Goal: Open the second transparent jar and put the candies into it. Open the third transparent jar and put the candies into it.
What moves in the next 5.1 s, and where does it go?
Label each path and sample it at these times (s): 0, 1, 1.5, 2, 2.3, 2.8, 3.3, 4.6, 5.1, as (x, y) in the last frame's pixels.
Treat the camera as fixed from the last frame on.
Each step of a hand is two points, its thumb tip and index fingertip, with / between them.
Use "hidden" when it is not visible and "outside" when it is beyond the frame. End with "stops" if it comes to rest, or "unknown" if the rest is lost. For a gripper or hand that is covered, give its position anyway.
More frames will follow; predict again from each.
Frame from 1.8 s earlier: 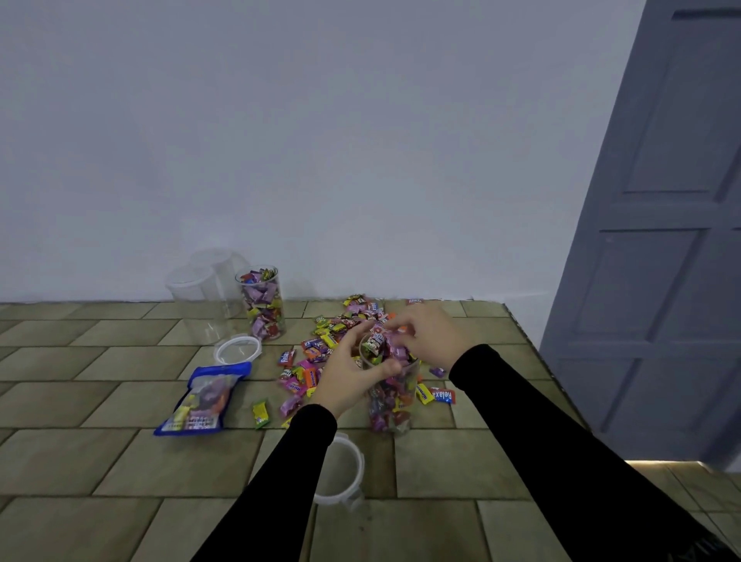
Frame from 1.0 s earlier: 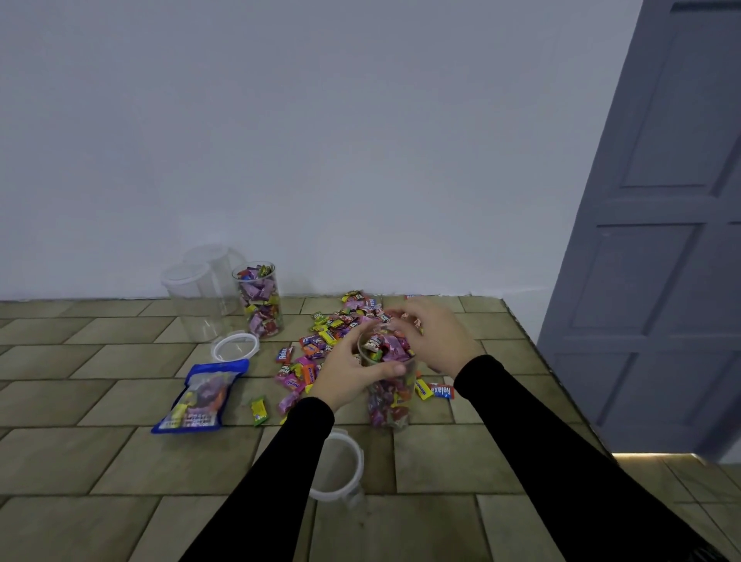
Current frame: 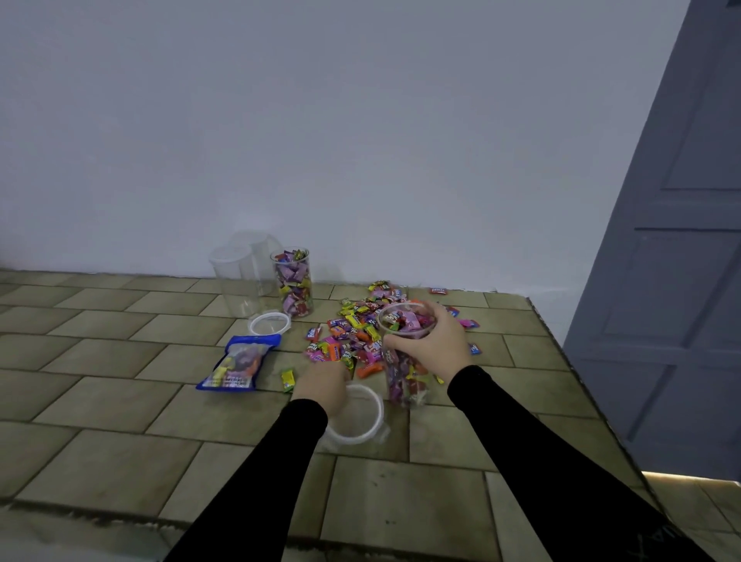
transparent plastic jar: (405, 357) (351, 251) (333, 254) (328, 263) stops
white-rimmed jar lid: (354, 415) (322, 275) (329, 288) (326, 307) stops
transparent plastic jar: (236, 280) (236, 280) (236, 280) (236, 280) (236, 280) (236, 280) (235, 280) (384, 329) (401, 358)
white-rimmed jar lid: (229, 254) (229, 254) (229, 254) (229, 254) (229, 254) (229, 254) (230, 254) (389, 285) (403, 324)
left hand: (345, 384)/(346, 380) (306, 281)/(318, 268) (323, 279)/(326, 267) (314, 289)/(316, 293) (312, 289)/(315, 294) (270, 284)/(263, 288) (253, 277)/(224, 271) (402, 329)/(384, 304) (431, 371)/(394, 327)
right hand: (382, 338)/(422, 296) (330, 237)/(368, 217) (315, 244)/(345, 220) (311, 251)/(338, 227) (311, 252)/(339, 227) (268, 247)/(267, 238) (239, 258)/(237, 248) (404, 296)/(402, 284) (417, 305)/(426, 314)

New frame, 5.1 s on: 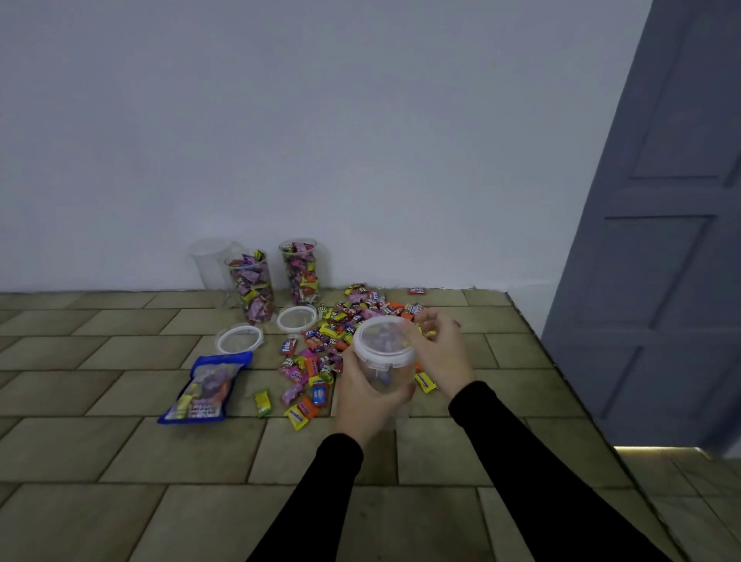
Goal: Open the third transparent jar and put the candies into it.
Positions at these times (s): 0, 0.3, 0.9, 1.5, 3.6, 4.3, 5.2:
transparent plastic jar: (386, 373) (385, 376) (384, 372) (380, 381) (386, 405) (378, 368) (380, 376)
white-rimmed jar lid: (386, 338) (383, 339) (382, 334) (376, 342) (398, 331) (385, 314) (451, 425)
left hand: (418, 388)/(376, 341) (417, 385)/(372, 343) (414, 382)/(372, 338) (399, 386)/(372, 336) (380, 391)/(373, 369) (403, 395)/(375, 347) (403, 403)/(369, 359)
right hand: (400, 317)/(409, 325) (391, 322)/(412, 348) (377, 293)/(380, 307) (330, 316)/(348, 336) (352, 363)/(358, 361) (395, 323)/(390, 305) (454, 392)/(454, 396)

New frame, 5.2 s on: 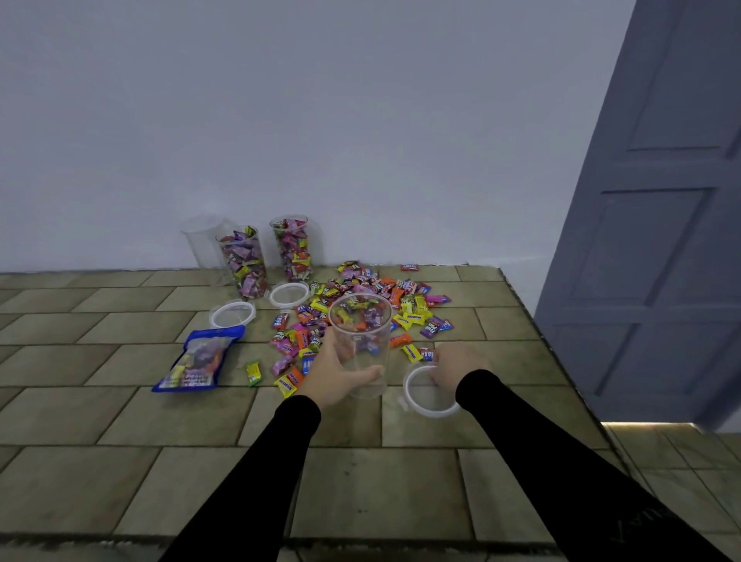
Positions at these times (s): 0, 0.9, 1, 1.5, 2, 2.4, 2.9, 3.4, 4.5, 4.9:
transparent plastic jar: (362, 344) (359, 329) stops
handful of wrapped candies: hidden hidden hidden (280, 342) (283, 336) (277, 335) (269, 307) (281, 254) (330, 270) (329, 280)
handful of wrapped candies: hidden hidden hidden (309, 317) (318, 318) (319, 321) (287, 274) (296, 227) (368, 276) (369, 279)
left hand: (386, 371)/(355, 330) (297, 337)/(283, 325) (293, 345)/(277, 332) (284, 340)/(275, 334) (284, 340)/(277, 348) (279, 322)/(275, 322) (269, 305)/(267, 308) (290, 244)/(292, 240) (337, 266)/(338, 265) (345, 285)/(348, 280)
right hand: (440, 362)/(441, 366) (279, 276)/(279, 280) (277, 293)/(277, 293) (275, 314)/(303, 298) (291, 311)/(305, 310) (298, 303)/(305, 312) (268, 256)/(280, 272) (285, 190)/(299, 225) (381, 233)/(381, 269) (380, 234)/(378, 271)

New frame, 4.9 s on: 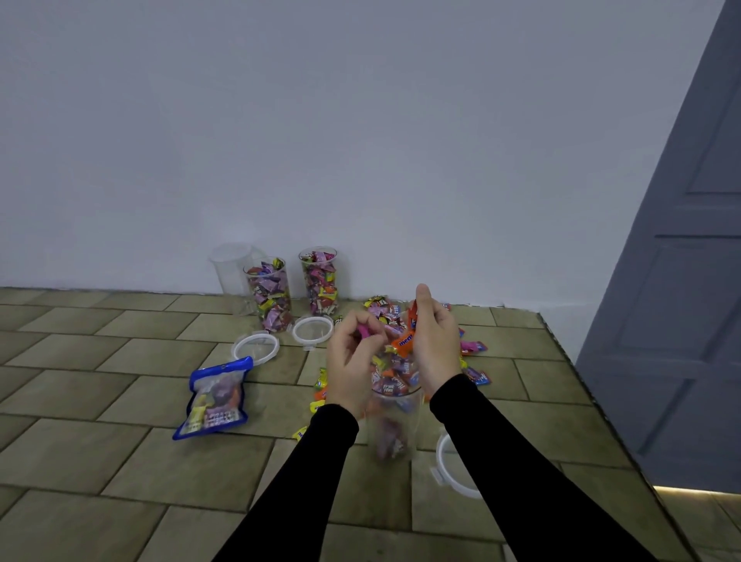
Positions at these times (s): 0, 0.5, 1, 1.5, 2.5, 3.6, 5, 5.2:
handful of wrapped candies: (364, 333) (391, 439) hidden hidden hidden hidden hidden hidden
handful of wrapped candies: (406, 331) (405, 336) (396, 337) (392, 434) hidden hidden hidden hidden
left hand: (380, 339)/(384, 334) (347, 333)/(401, 350) (346, 334)/(397, 354) (349, 335)/(402, 352) (371, 319)/(359, 314) (377, 321)/(366, 316) (373, 324)/(364, 320) (368, 324)/(363, 318)
right hand: (422, 284)/(419, 326) (414, 285)/(402, 320) (392, 306)/(393, 323) (385, 311)/(376, 321) (380, 304)/(377, 308) (368, 313)/(360, 305) (371, 313)/(377, 315) (374, 312)/(381, 315)

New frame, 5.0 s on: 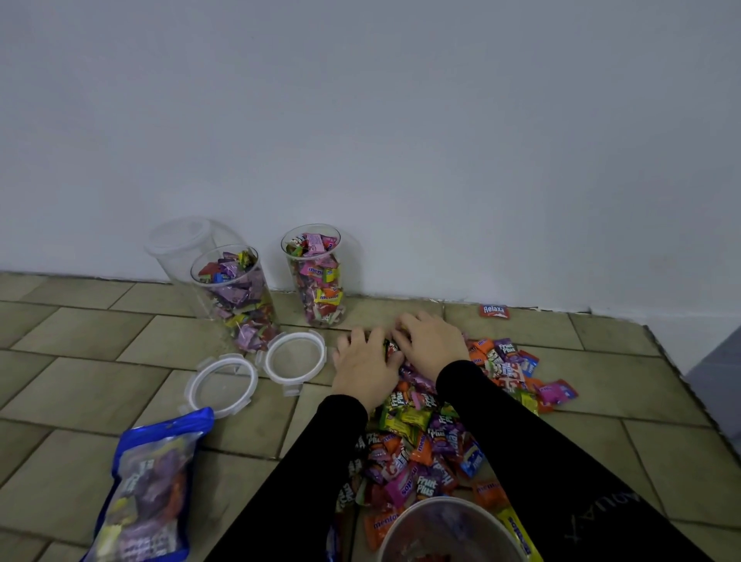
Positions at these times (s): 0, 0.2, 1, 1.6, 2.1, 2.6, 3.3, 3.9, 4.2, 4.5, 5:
transparent plastic jar: (449, 536) (449, 536) (449, 536) (449, 536) (449, 536) (449, 536) (449, 536) (449, 536) (429, 525) (431, 533) (433, 543)
handful of wrapped candies: (375, 351) (386, 344) (372, 326) (369, 313) (386, 447) (388, 516) (390, 518) outside hidden hidden hidden
handful of wrapped candies: (417, 336) (413, 328) (414, 303) (461, 288) (523, 364) (528, 392) (523, 386) (516, 384) (503, 383) (491, 386) (474, 404)
left hand: (397, 346)/(382, 335) (388, 345)/(380, 331) (386, 328)/(381, 315) (390, 307)/(380, 291) (425, 439)/(404, 410) (435, 520)/(407, 482) (462, 551)/(416, 498) (416, 531)/(423, 478) (356, 454)/(449, 464) (359, 453)/(465, 485) (356, 456)/(461, 487)
right hand: (393, 326)/(402, 326) (397, 324)/(408, 324) (414, 295)/(414, 304) (487, 250)/(464, 261) (603, 337)/(549, 361) (614, 415)/(549, 408) (604, 400)/(541, 393) (588, 395)/(531, 392) (569, 391)/(514, 390) (541, 390)/(503, 411) (493, 451)/(503, 515)

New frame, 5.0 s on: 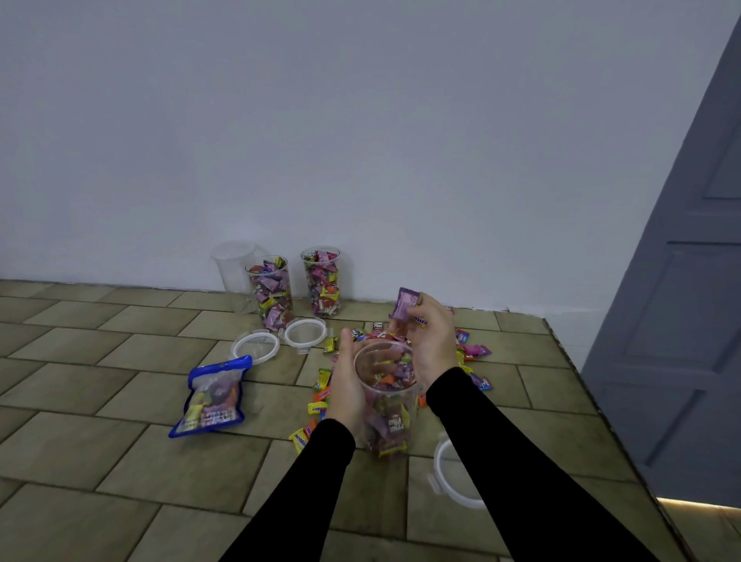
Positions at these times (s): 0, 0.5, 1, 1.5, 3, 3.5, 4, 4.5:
handful of wrapped candies: (404, 307) (397, 319) (390, 408) hidden hidden hidden hidden hidden
handful of wrapped candies: hidden hidden hidden hidden (393, 329) (391, 310) (384, 290) (378, 282)
handful of wrapped candies: hidden hidden hidden hidden (419, 333) (417, 316) (420, 286) (421, 278)
left hand: (347, 326)/(399, 349) (350, 326)/(398, 348) (349, 324)/(391, 345) (390, 325)/(390, 333) (398, 326)/(395, 323) (388, 309)/(392, 306) (379, 288)/(381, 289) (369, 278)/(374, 281)
right hand: (405, 309)/(403, 318) (400, 323)/(391, 314) (403, 290)/(385, 296) (423, 309)/(415, 312) (410, 320)/(422, 328) (410, 302)/(422, 318) (427, 265)/(427, 293) (437, 251)/(416, 278)

